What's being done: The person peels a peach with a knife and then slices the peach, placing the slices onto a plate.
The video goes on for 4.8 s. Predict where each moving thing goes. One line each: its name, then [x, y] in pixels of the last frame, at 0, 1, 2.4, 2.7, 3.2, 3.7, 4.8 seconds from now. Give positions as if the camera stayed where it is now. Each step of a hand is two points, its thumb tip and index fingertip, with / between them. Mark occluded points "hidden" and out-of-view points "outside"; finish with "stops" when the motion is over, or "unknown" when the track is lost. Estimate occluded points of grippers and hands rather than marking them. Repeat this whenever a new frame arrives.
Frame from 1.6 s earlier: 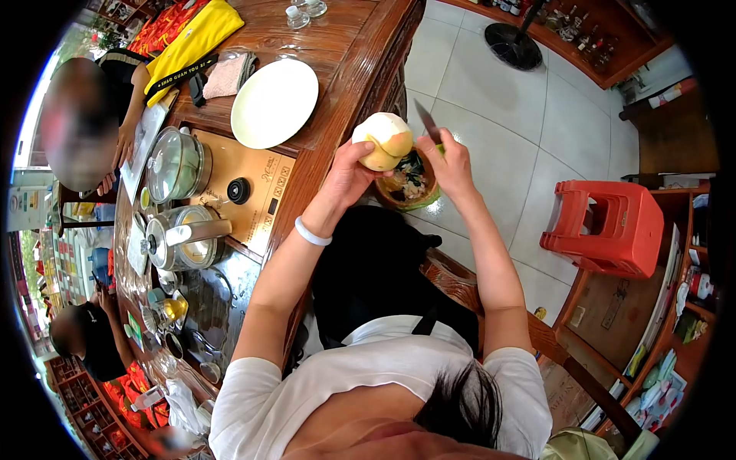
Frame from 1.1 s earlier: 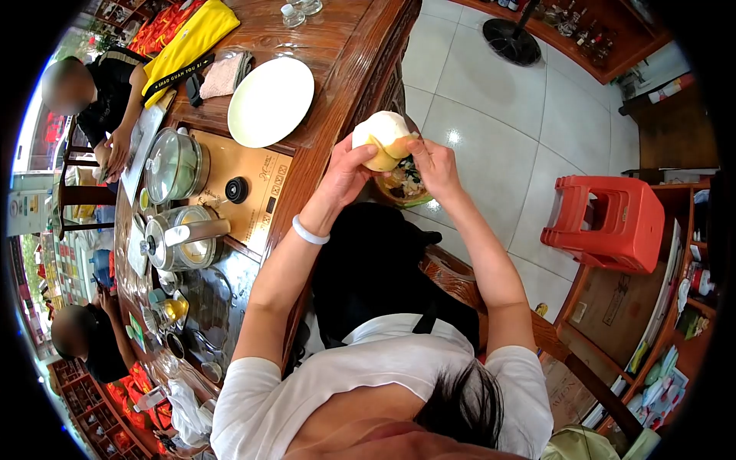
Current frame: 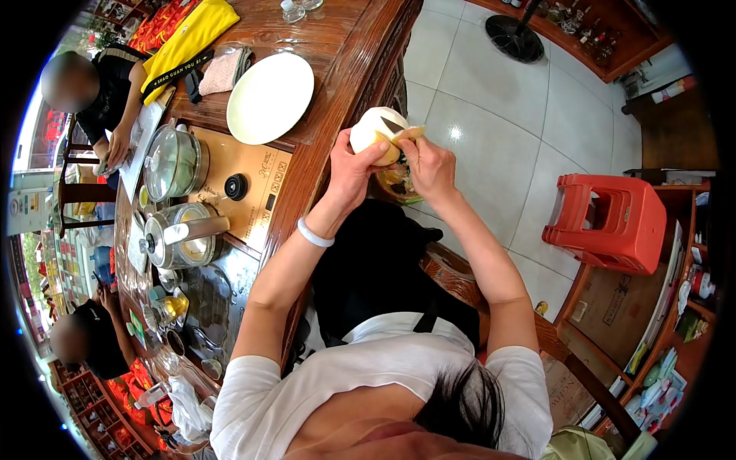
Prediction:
paring knife with green handle: [400, 133] [420, 169] [406, 131] [402, 132] [390, 136] [425, 121] [410, 133]
left hand: [381, 139]/[375, 127] [354, 125]/[379, 124] [363, 128]/[378, 126] [365, 130]/[381, 128] [366, 129]/[378, 128] [344, 122]/[383, 122] [349, 121]/[390, 129]
right hand: [401, 140]/[405, 139] [417, 125]/[416, 165] [392, 141]/[407, 142] [392, 144]/[406, 147] [392, 142]/[400, 150] [416, 133]/[433, 137] [398, 143]/[411, 153]

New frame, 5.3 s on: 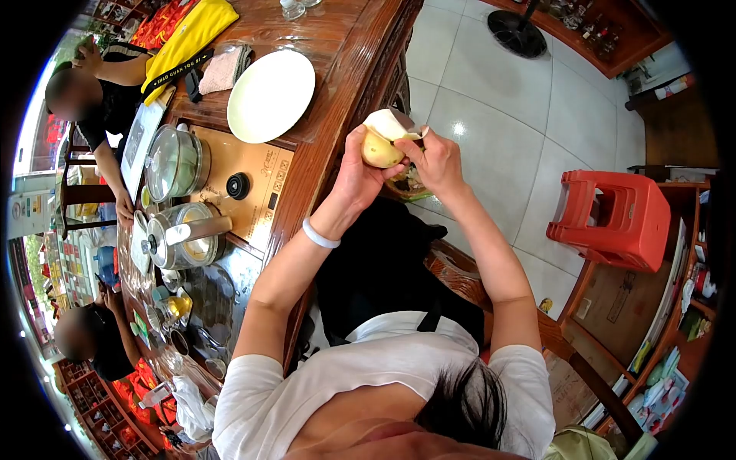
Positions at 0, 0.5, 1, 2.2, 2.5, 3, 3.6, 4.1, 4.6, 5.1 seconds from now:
peach: [385, 138] [384, 142] [380, 132] [386, 136] [387, 134] [381, 130] [379, 131] [376, 125] [381, 128] [374, 124]
paring knife with green handle: [412, 130] [396, 138] [435, 121] [410, 130] [414, 127] [402, 129] [402, 126] [396, 133] [401, 134] [395, 138]
left hand: [357, 124]/[391, 128] [362, 126]/[389, 133] [350, 121]/[380, 118] [378, 135]/[397, 136] [379, 133]/[397, 136] [381, 136]/[389, 123] [379, 138]/[382, 127] [368, 129]/[376, 115] [381, 140]/[380, 117] [367, 131]/[370, 115]
right hand: [398, 139]/[418, 140] [395, 145]/[405, 147] [425, 129]/[437, 136] [407, 140]/[413, 145] [398, 146]/[421, 145] [392, 145]/[409, 144] [389, 147]/[411, 140] [394, 142]/[408, 157] [394, 150]/[411, 161] [395, 148]/[399, 157]

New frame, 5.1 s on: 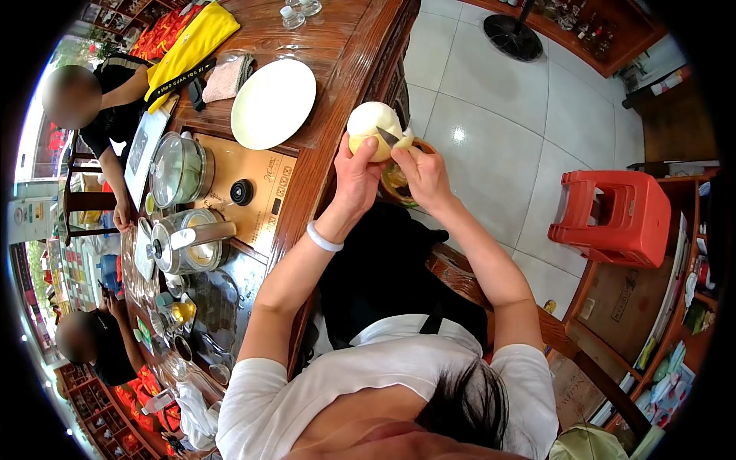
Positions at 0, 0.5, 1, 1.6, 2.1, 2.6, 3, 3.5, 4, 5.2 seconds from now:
peach: [374, 129] [377, 138] stops
paring knife with green handle: [394, 141] [410, 131] [411, 134] [406, 130] [400, 131] [394, 139] [393, 140] [378, 156] [407, 132] [390, 142]
left hand: [367, 135]/[369, 120] [348, 127]/[392, 135] [350, 126]/[396, 139] [354, 127]/[393, 139] [356, 127]/[391, 137] [356, 130]/[390, 137] [358, 133]/[384, 135] [346, 133]/[374, 131] [349, 126]/[397, 141] [346, 128]/[390, 136]
right hand: [394, 151]/[399, 161] [401, 141]/[413, 151] [399, 141]/[413, 151] [394, 150]/[412, 152] [390, 154]/[411, 152] [391, 153]/[404, 164] [384, 154]/[402, 157] [378, 159]/[391, 158] [398, 141]/[403, 154] [385, 158]/[407, 162]

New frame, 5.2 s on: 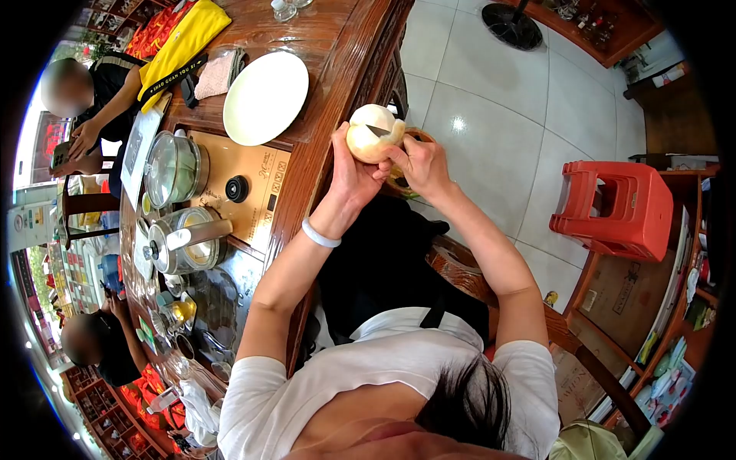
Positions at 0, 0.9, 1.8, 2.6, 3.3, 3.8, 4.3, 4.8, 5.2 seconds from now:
paring knife with green handle: [386, 135] [397, 123] [396, 122] [394, 126] [423, 159] [419, 159] [403, 128] [393, 134] [394, 133]
left hand: [340, 120]/[386, 128] [359, 123]/[384, 120] [377, 135]/[364, 115] [387, 139]/[346, 119] [338, 122]/[375, 113] [329, 129]/[376, 120] [319, 125]/[380, 123] [336, 130]/[386, 129] [340, 127]/[382, 123]
right hand: [381, 151]/[404, 154] [397, 139]/[407, 150] [391, 138]/[405, 145] [395, 134]/[400, 153] [412, 115]/[416, 151] [404, 125]/[408, 155] [398, 131]/[405, 151] [386, 150]/[401, 154] [390, 142]/[398, 151]

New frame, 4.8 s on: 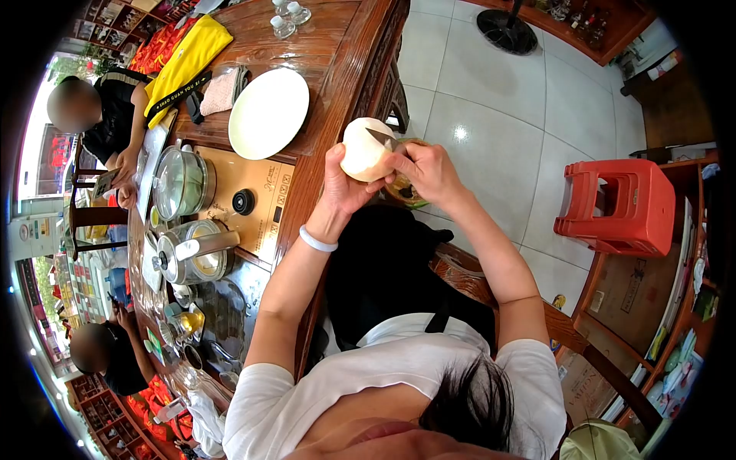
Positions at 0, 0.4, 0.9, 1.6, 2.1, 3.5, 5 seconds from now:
paring knife with green handle: [391, 144] [391, 143] [393, 141] [386, 146] [401, 129] stops
left hand: [335, 142]/[384, 139] [340, 139]/[379, 134] [344, 138]/[381, 136] [347, 139]/[373, 133] [361, 142]/[378, 131] [374, 146]/[361, 132] [331, 130]/[378, 128]
right hand: [384, 159]/[400, 163] [387, 152]/[397, 161] [389, 154]/[399, 163] [380, 160]/[400, 161] [399, 141]/[415, 152] [388, 151]/[409, 154] [393, 138]/[398, 160]

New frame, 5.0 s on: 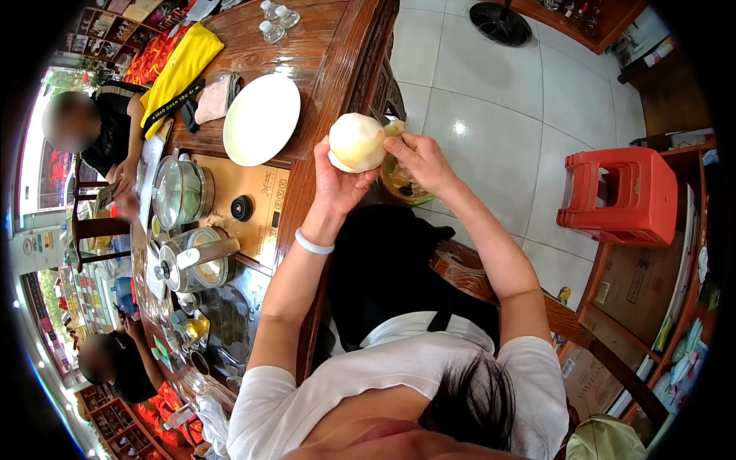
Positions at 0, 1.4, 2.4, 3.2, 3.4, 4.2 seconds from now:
left hand: [322, 133]/[370, 129] [335, 140]/[370, 134] [351, 143]/[358, 130] [374, 151]/[359, 129] [378, 150]/[358, 132] [336, 135]/[370, 135]
right hand: [385, 139]/[392, 160] [388, 149]/[394, 159] [379, 148]/[392, 144] [382, 146]/[394, 144] [383, 144]/[394, 144] [401, 126]/[402, 153]

